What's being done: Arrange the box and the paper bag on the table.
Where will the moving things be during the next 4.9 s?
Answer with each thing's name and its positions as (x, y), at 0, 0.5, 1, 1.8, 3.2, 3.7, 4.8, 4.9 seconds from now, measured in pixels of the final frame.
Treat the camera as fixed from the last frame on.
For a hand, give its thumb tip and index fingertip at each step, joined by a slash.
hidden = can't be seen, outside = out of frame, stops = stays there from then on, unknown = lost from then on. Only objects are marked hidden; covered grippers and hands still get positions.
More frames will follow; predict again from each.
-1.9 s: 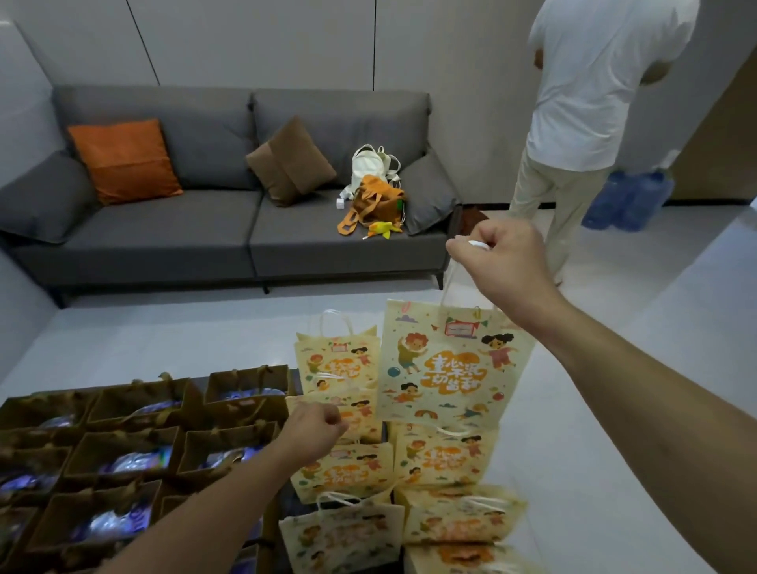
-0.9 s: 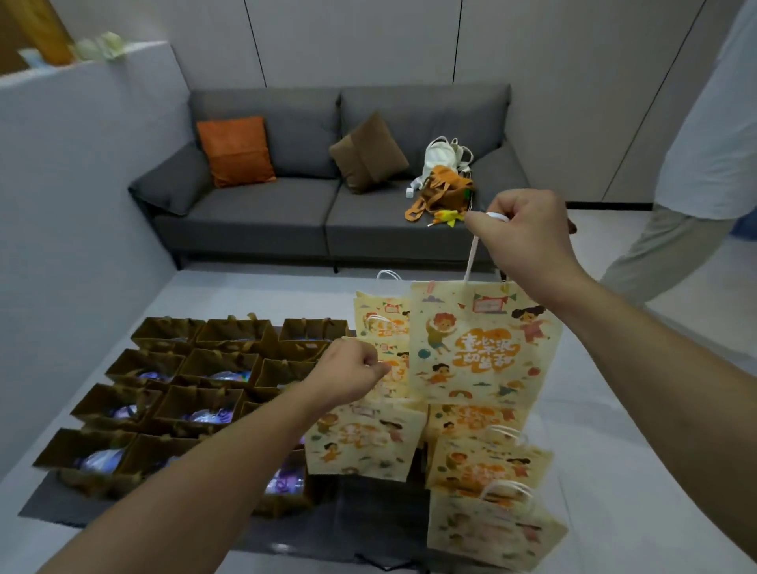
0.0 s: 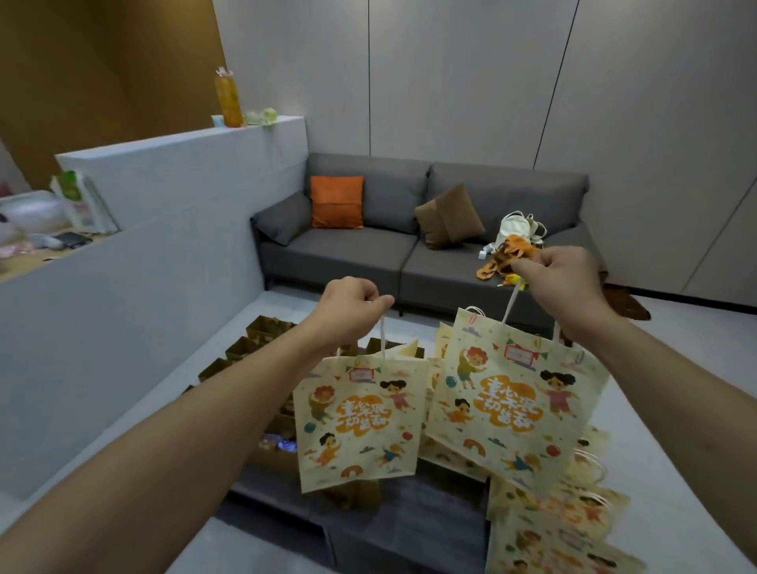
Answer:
cream cartoon-printed paper bag: (511, 405) (454, 430) (450, 467) (458, 468) stops
cream cartoon-printed paper bag: (361, 418) (331, 420) (355, 409) (379, 361) (432, 288) (465, 316) (473, 369) (474, 371)
cream cartoon-printed paper bag: (473, 377) (473, 377) (473, 377) (475, 381) (517, 259) (560, 272) (587, 300) (590, 304)
left hand: (390, 293)/(379, 315) (349, 298)/(338, 319) (363, 317)/(354, 333) (373, 286)/(370, 297) (454, 222)/(447, 229) (490, 260)/(481, 258) (497, 334)/(488, 335) (499, 337)/(493, 332)
right hand: (516, 258)/(530, 285) (449, 337)/(468, 351) (445, 394)/(457, 404) (464, 357)/(472, 357) (551, 163)/(552, 181) (597, 174)/(598, 194) (637, 212)/(636, 228) (642, 216)/(640, 232)

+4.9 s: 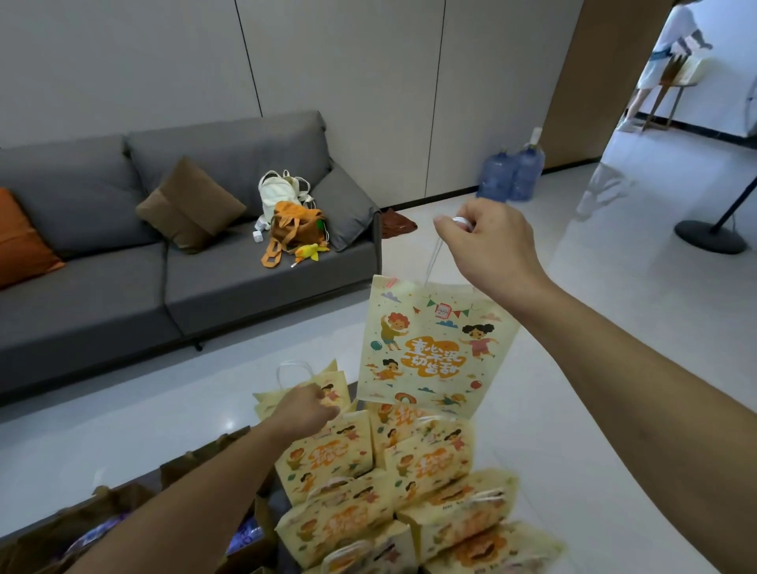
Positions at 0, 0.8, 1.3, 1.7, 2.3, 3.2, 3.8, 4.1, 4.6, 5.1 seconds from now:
cream cartoon-printed paper bag: (433, 350) (594, 420) (605, 418) (635, 396) (694, 400) (726, 395) (534, 466) (491, 491) (467, 510) (467, 510)
cream cartoon-printed paper bag: (459, 512) (459, 512) (465, 506) (468, 490) (466, 483) (501, 400) (422, 414) (393, 452) (383, 485) (382, 563)
cream cartoon-printed paper bag: (494, 553) (494, 553) (494, 553) (494, 553) (494, 553) (494, 553) (494, 553) (494, 553) (494, 553) outside
left hand: (337, 405)/(325, 395) (455, 474)/(443, 447) (506, 449)/(503, 464) (515, 415)/(512, 432) (527, 409)/(511, 425) (573, 269)/(573, 290) (501, 264)/(474, 290) (456, 296)/(467, 333) (421, 342)/(425, 379) (454, 474)/(405, 510)
right hand: (443, 210)/(453, 237) (633, 268)/(650, 302) (661, 299)/(676, 330) (735, 245)/outside outside outside (559, 382)/(595, 407) (495, 424)/(528, 441) (473, 495)/(471, 472) (525, 571)/outside

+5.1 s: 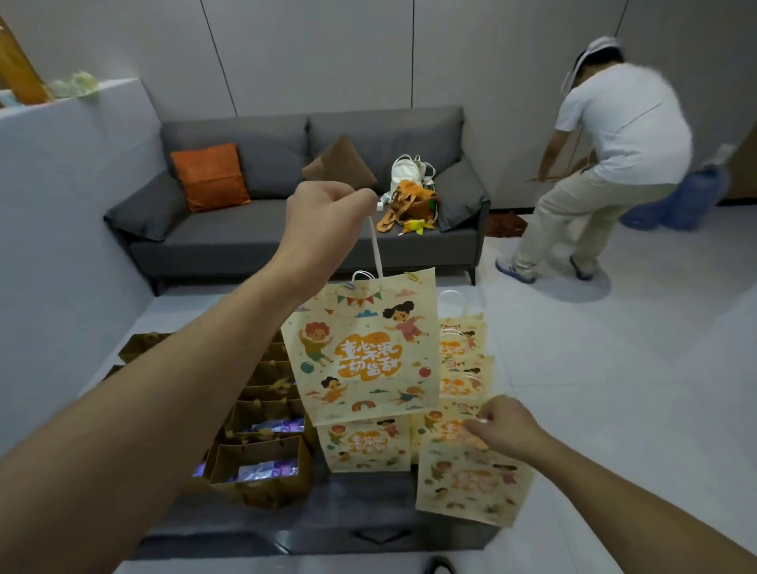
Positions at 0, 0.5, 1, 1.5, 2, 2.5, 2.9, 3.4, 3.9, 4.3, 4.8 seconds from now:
cream cartoon-printed paper bag: (364, 349) (307, 440) (212, 530) (142, 515) (188, 436) (261, 332) (342, 273) (389, 227) (385, 223) (372, 230) (390, 227)
cream cartoon-printed paper bag: (473, 482) (503, 481) (456, 486) (381, 488) (360, 489) (356, 482) stops
cream cartoon-printed paper bag: (462, 337) (462, 337) (462, 337) (462, 337) (462, 337) (462, 337) (462, 337) (443, 332) (450, 333) (460, 321) (490, 291)
left hand: (370, 198)/(356, 228) (305, 227)/(300, 256) (200, 318)/(199, 355) (128, 339)/(131, 374) (168, 290)/(174, 316) (260, 198)/(251, 220) (343, 170)/(338, 186) (387, 157)/(384, 171) (385, 146)/(383, 158) (385, 128)/(381, 144) (413, 121)/(405, 138)
right hand: (463, 418)/(490, 434) (488, 366)/(528, 395) (422, 386)/(454, 418) (335, 424)/(353, 442) (351, 428)/(348, 420) (424, 360)/(426, 351) (463, 316)/(464, 315) (447, 308)/(451, 291) (453, 298)/(464, 303) (467, 267)/(473, 278) (514, 214)/(521, 228)

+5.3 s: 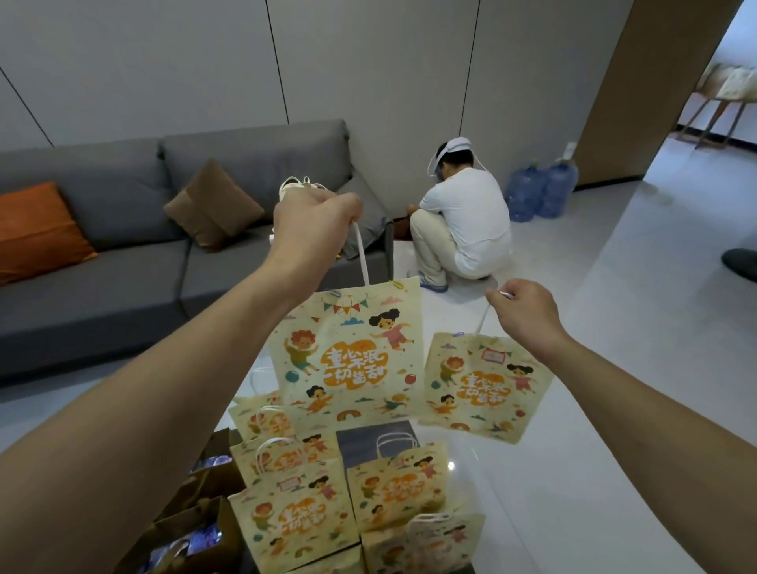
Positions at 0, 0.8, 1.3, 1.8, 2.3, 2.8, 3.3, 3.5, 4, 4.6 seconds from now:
cream cartoon-printed paper bag: (351, 359) (390, 367) (383, 381) (391, 402) (389, 405) (393, 421) (393, 421) (393, 421) (393, 421) (407, 415)
cream cartoon-printed paper bag: (483, 387) (456, 356) (434, 355) (413, 344) (367, 376) (373, 379) stops
cream cartoon-printed paper bag: (399, 485) (399, 485) (399, 485) (399, 485) (399, 485) (399, 485) (397, 488) (398, 487) (424, 478) (516, 454)
left hand: (353, 209)/(345, 232) (398, 302)/(389, 320) (402, 372)/(393, 385) (413, 387)/(409, 401) (402, 392)/(395, 407) (382, 399)/(377, 379) (360, 464)/(357, 439) (361, 469)/(358, 443) (380, 407)/(364, 367) (409, 363)/(407, 378)
right hand: (494, 289)/(507, 313) (450, 294)/(459, 309) (427, 303)/(436, 315) (402, 300)/(409, 311) (356, 335)/(370, 346) (422, 377)/(409, 377) (413, 448)/(413, 455) (411, 449)/(410, 454) (433, 429)/(467, 425) (500, 398)/(531, 404)

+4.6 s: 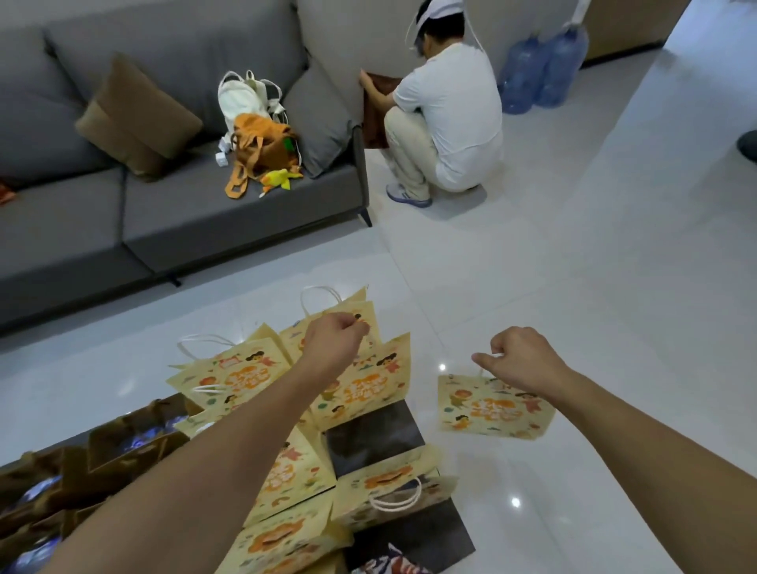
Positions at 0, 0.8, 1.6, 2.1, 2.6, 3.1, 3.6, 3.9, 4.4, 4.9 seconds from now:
cream cartoon-printed paper bag: (393, 489) (393, 489) (393, 489) (393, 489) (399, 496) (447, 520) (582, 448) (575, 399) (476, 398) (392, 424)
cream cartoon-printed paper bag: (364, 383) (309, 426) (242, 465) (248, 502) outside outside outside (537, 573) (479, 554) (418, 538)
cream cartoon-printed paper bag: (493, 408) (439, 375) (397, 369) (360, 361) hidden hidden hidden hidden (340, 385) (340, 385)
left hand: (362, 323)/(362, 341) (289, 293)/(257, 338) (201, 334)/(174, 397) (208, 371)/(183, 430) (235, 434)/(199, 513) (286, 460)/(263, 503) (471, 435)/(442, 475) (505, 436)/(488, 482) (466, 484)/(466, 518) (440, 485)/(423, 531)
right hand: (476, 354)/(512, 362) (418, 323)/(443, 328) (335, 324)/(356, 337) (311, 352)/(324, 364) (372, 514)/(386, 549) (468, 548)/(513, 543) (619, 429)/(694, 443) (632, 373)/(695, 382) (480, 374)/(514, 372) (364, 400)/(388, 396)

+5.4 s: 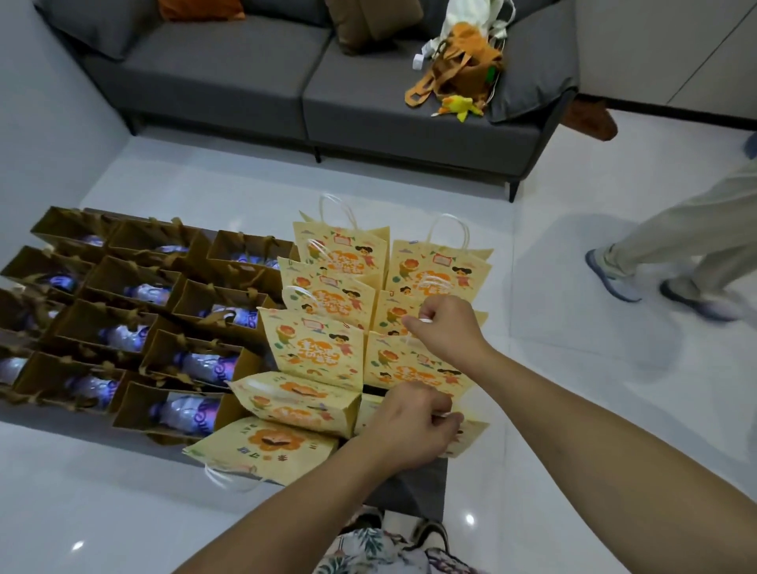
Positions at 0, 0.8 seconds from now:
cream cartoon-printed paper bag: (412, 367) (400, 379)
cream cartoon-printed paper bag: (420, 428) (422, 447)
left hand: (457, 411)/(428, 423) (444, 405)/(448, 401)
right hand: (404, 315)/(427, 328) (437, 354)/(432, 340)

